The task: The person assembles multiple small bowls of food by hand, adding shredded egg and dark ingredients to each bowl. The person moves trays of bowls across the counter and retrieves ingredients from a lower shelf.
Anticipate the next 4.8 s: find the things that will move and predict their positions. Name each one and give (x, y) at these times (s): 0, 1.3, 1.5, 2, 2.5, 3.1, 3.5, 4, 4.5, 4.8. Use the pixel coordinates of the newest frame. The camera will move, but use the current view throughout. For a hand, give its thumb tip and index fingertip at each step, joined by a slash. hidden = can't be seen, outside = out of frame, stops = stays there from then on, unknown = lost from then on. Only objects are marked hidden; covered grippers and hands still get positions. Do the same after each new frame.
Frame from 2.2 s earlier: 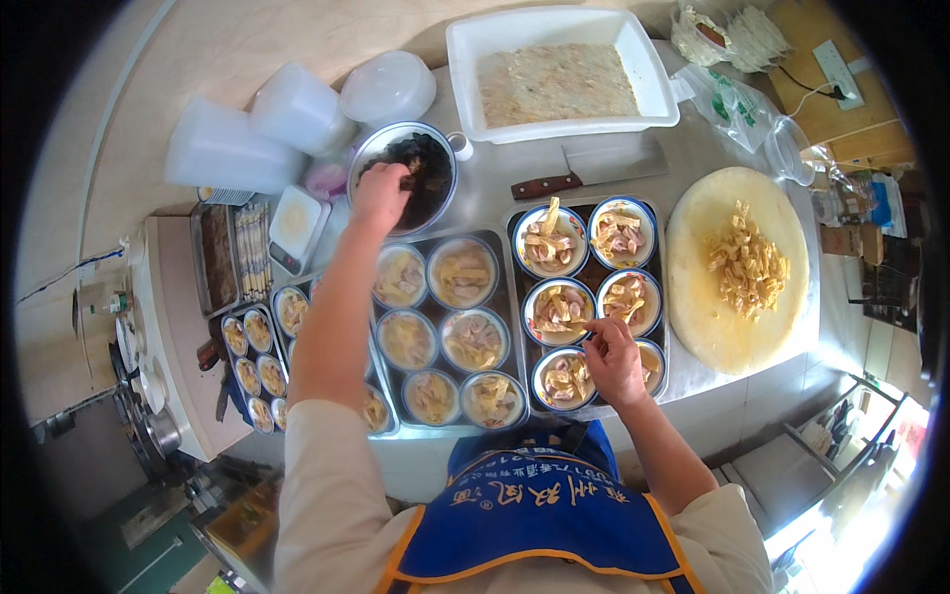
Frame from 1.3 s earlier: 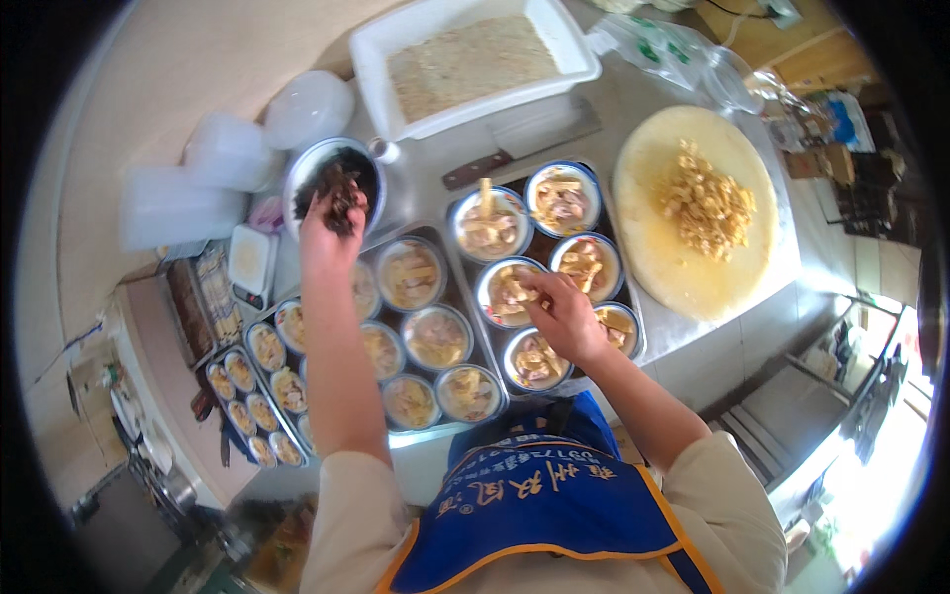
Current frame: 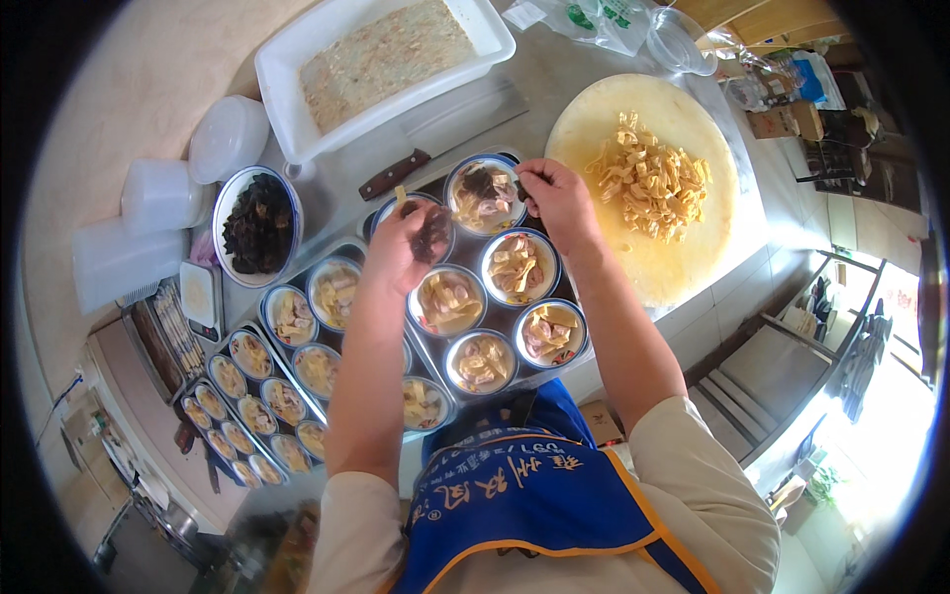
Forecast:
handful of black wood ear mushrooms: (427, 235) (387, 303) (392, 302) (438, 264) (469, 247) (477, 276) (477, 269) (485, 261) (446, 266) (450, 275)
left hand: (424, 207)/(429, 206) (375, 276)/(382, 274) (382, 272)/(386, 272) (443, 230)/(451, 228) (474, 221)/(480, 219) (479, 247)/(488, 248) (477, 234)/(484, 230) (483, 237)/(490, 233) (450, 241)/(454, 236) (454, 254)/(459, 250)
right hand: (521, 175)/(513, 173) (490, 182)/(501, 170) (490, 180)/(501, 169) (486, 208)/(481, 190) (493, 220)/(490, 197) (499, 257)/(505, 243) (488, 244)/(483, 234) (507, 216)/(495, 218) (500, 199)/(501, 184) (475, 223)/(482, 195)

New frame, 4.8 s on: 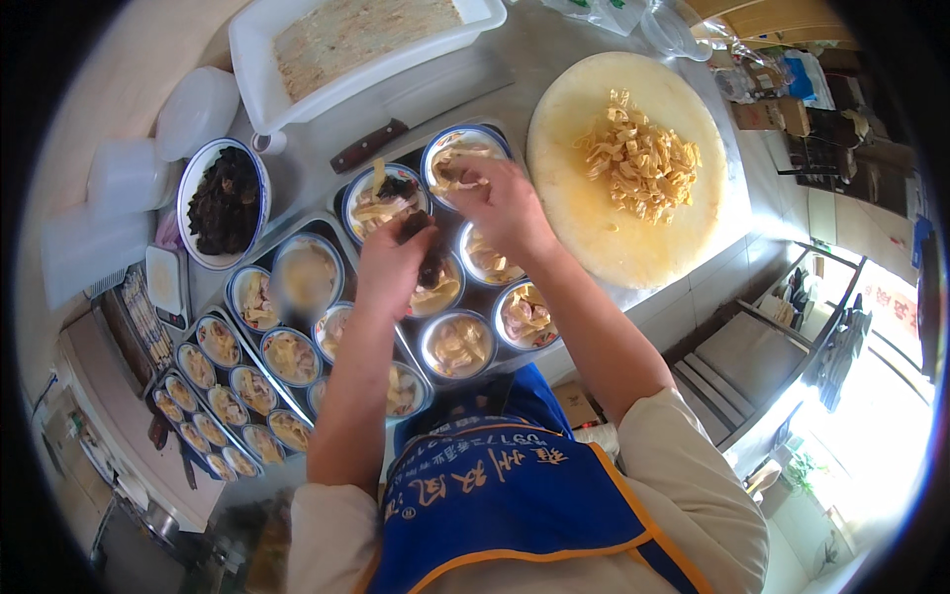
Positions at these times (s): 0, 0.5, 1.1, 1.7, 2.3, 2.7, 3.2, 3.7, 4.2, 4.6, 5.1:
handful of black wood ear mushrooms: (426, 252) (395, 304) (369, 331) (400, 332) (461, 303) (442, 293) (426, 323) (428, 366) (406, 347) (460, 367) (475, 358)
left hand: (432, 230)/(436, 225) (390, 272)/(398, 265) (361, 301)/(367, 295) (390, 300)/(400, 296) (470, 285)/(466, 272) (450, 276)/(444, 265) (440, 311)/(434, 301) (445, 360)/(446, 353) (427, 354)/(420, 334) (477, 381)/(473, 333) (495, 351)/(492, 340)
right hand: (454, 196)/(462, 168) (433, 193)/(422, 186) (431, 212)/(431, 203) (412, 333)/(412, 303) (511, 266)/(504, 262) (513, 260)/(527, 232) (479, 317)/(472, 296) (462, 357)/(457, 348) (501, 365)/(499, 352) (471, 368)/(471, 355) (529, 329)/(528, 324)

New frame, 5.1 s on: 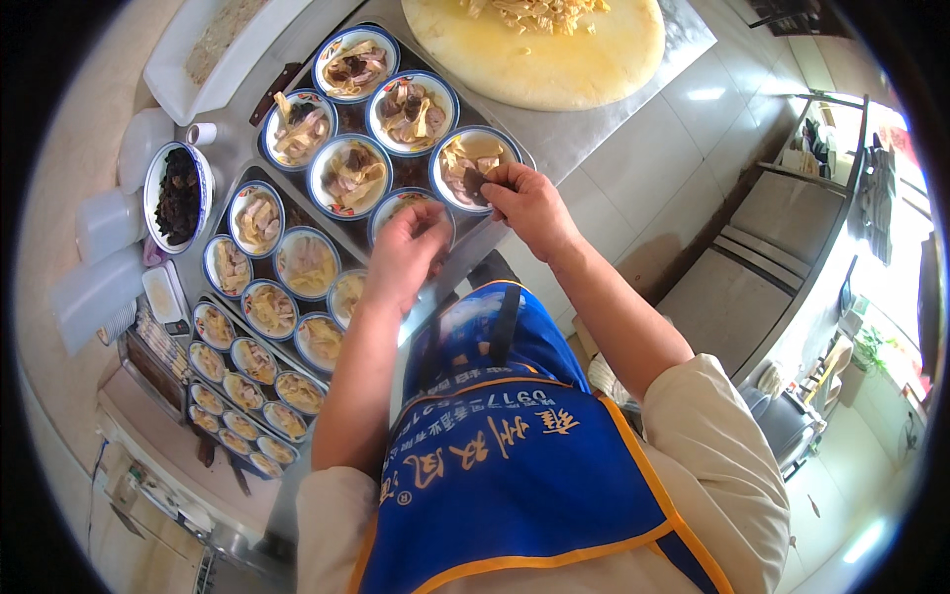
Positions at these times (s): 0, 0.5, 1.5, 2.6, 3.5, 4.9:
handful of black wood ear mushrooms: (430, 238) (385, 272) (249, 343) (259, 226) (244, 278) (252, 283)
left hand: (448, 222)/(445, 214) (396, 265)/(393, 252) (255, 343)/(242, 331) (261, 233)/(260, 227) (244, 274)/(246, 266) (258, 272)/(256, 264)
right hand: (481, 189)/(483, 188) (432, 254)/(410, 234) (249, 336)/(243, 323) (283, 195)/(281, 191) (254, 261)/(254, 255) (262, 249)/(261, 225)

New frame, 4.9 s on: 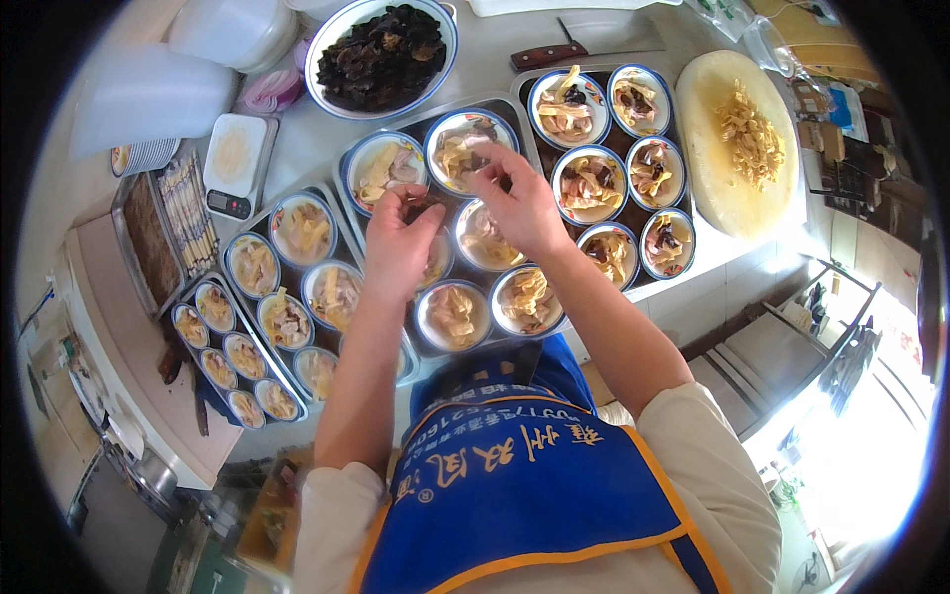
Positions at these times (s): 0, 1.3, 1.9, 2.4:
handful of black wood ear mushrooms: (414, 211) (381, 215) (373, 191) (380, 237)
left hand: (435, 205)/(430, 193) (388, 219)/(396, 218) (382, 189)/(377, 180) (383, 229)/(387, 228)
right hand: (471, 187)/(474, 161) (395, 211)/(398, 204) (408, 183)/(403, 162) (397, 234)/(397, 222)

